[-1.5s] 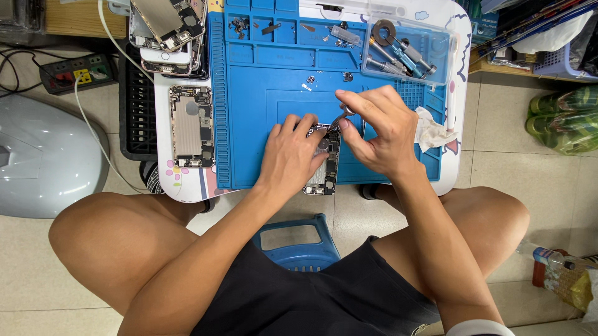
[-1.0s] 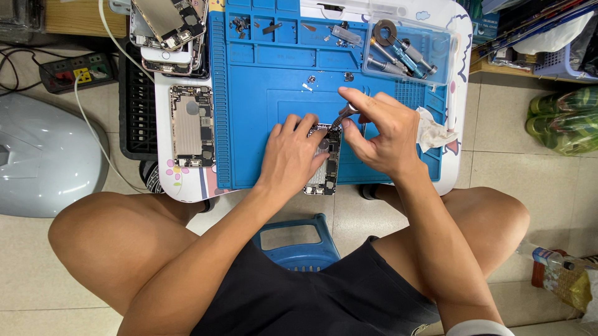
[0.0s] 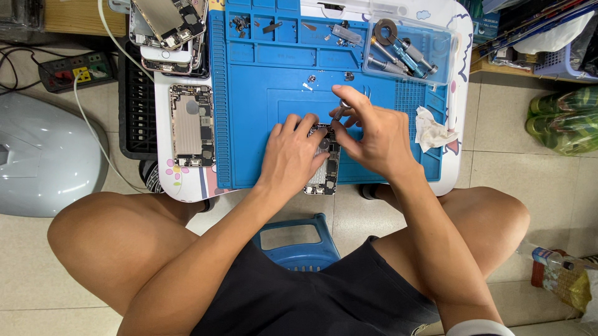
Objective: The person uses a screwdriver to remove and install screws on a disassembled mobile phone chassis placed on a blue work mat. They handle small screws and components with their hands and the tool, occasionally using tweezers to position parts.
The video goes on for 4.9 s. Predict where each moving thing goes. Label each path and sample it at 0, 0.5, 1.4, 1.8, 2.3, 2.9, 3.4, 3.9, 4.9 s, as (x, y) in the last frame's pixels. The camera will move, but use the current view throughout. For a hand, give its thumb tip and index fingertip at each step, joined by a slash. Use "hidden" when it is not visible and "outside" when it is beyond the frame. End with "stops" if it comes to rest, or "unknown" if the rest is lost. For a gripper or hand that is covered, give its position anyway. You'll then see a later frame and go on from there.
silver precision screwdriver: (342, 110) (345, 110) (353, 115) (353, 116) (352, 116) (352, 118) (356, 114) (358, 116) (387, 108)
right hand: (335, 121)/(335, 86) (335, 119)/(340, 89) (342, 119)/(350, 98) (341, 121)/(350, 100) (339, 122)/(350, 101) (338, 121)/(348, 104) (346, 116)/(355, 99) (349, 119)/(358, 99) (374, 104)/(402, 85)

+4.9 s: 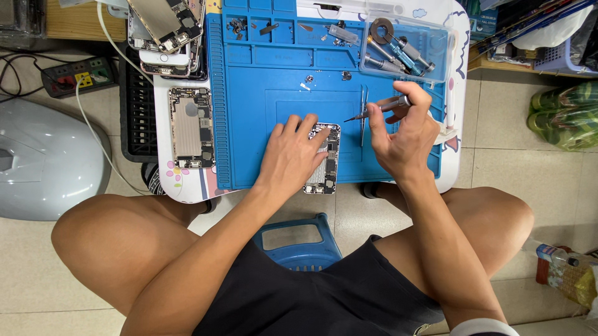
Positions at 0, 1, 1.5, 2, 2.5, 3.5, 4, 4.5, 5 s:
silver precision screwdriver: (383, 106) (408, 95) (445, 65) (433, 60) (434, 50) (416, 47) stops
right hand: (370, 102)/(397, 83) (396, 81)/(430, 73) (452, 54)/(464, 54) (437, 55)/(444, 53) (436, 45)/(444, 39) (417, 60)/(420, 48) (411, 62)/(412, 64) (404, 64)/(408, 61) (409, 60)/(408, 64)

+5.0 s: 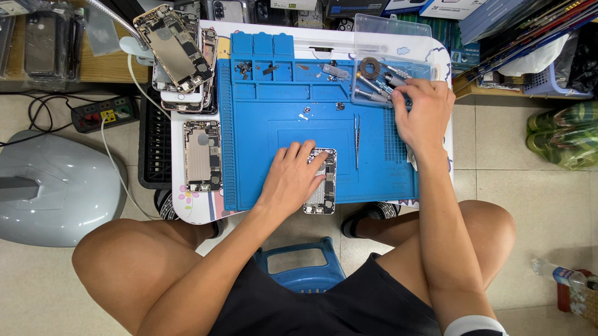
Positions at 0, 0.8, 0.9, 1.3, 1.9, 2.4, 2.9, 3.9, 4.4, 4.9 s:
thick gray screwdriver with round cap: (389, 86) (433, 102) (433, 110) (423, 146) hidden hidden (446, 241) (442, 144) (437, 140) (438, 139)
open silver phone chassis: (320, 181) (320, 182) (320, 181) (320, 181) (320, 182) (320, 182) (322, 180) (324, 168) stops
left hand: (322, 177)/(324, 155) (326, 178)/(325, 157) (330, 180)/(324, 158) (331, 183)/(325, 156) (334, 183)/(325, 153) (336, 184)/(326, 153) (332, 215)/(326, 156) (331, 205)/(330, 152) (331, 207)/(329, 151) (338, 183)/(328, 145)
right hand: (395, 91)/(395, 94) (447, 89)/(434, 96) (455, 97)/(432, 102) (439, 133)/(404, 163) outside outside (402, 229)/(412, 242) (414, 131)/(410, 135) (407, 128)/(405, 132) (409, 127)/(408, 131)

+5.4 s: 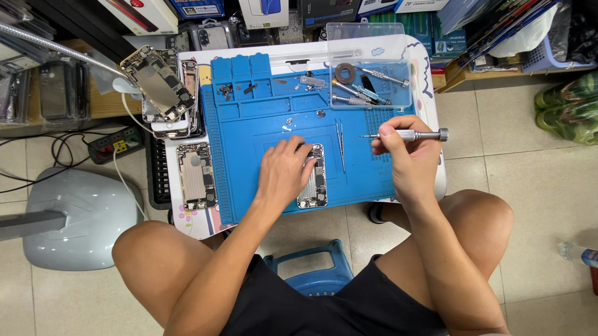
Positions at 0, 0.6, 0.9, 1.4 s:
thick gray screwdriver with round cap: (410, 135) (417, 125) stops
left hand: (314, 161)/(311, 150) (303, 138)/(305, 136) (301, 121)/(302, 120) (303, 117)/(303, 117)
right hand: (382, 124)/(382, 128) (397, 110)/(388, 119) (398, 108)/(391, 116) (392, 109)/(386, 116)

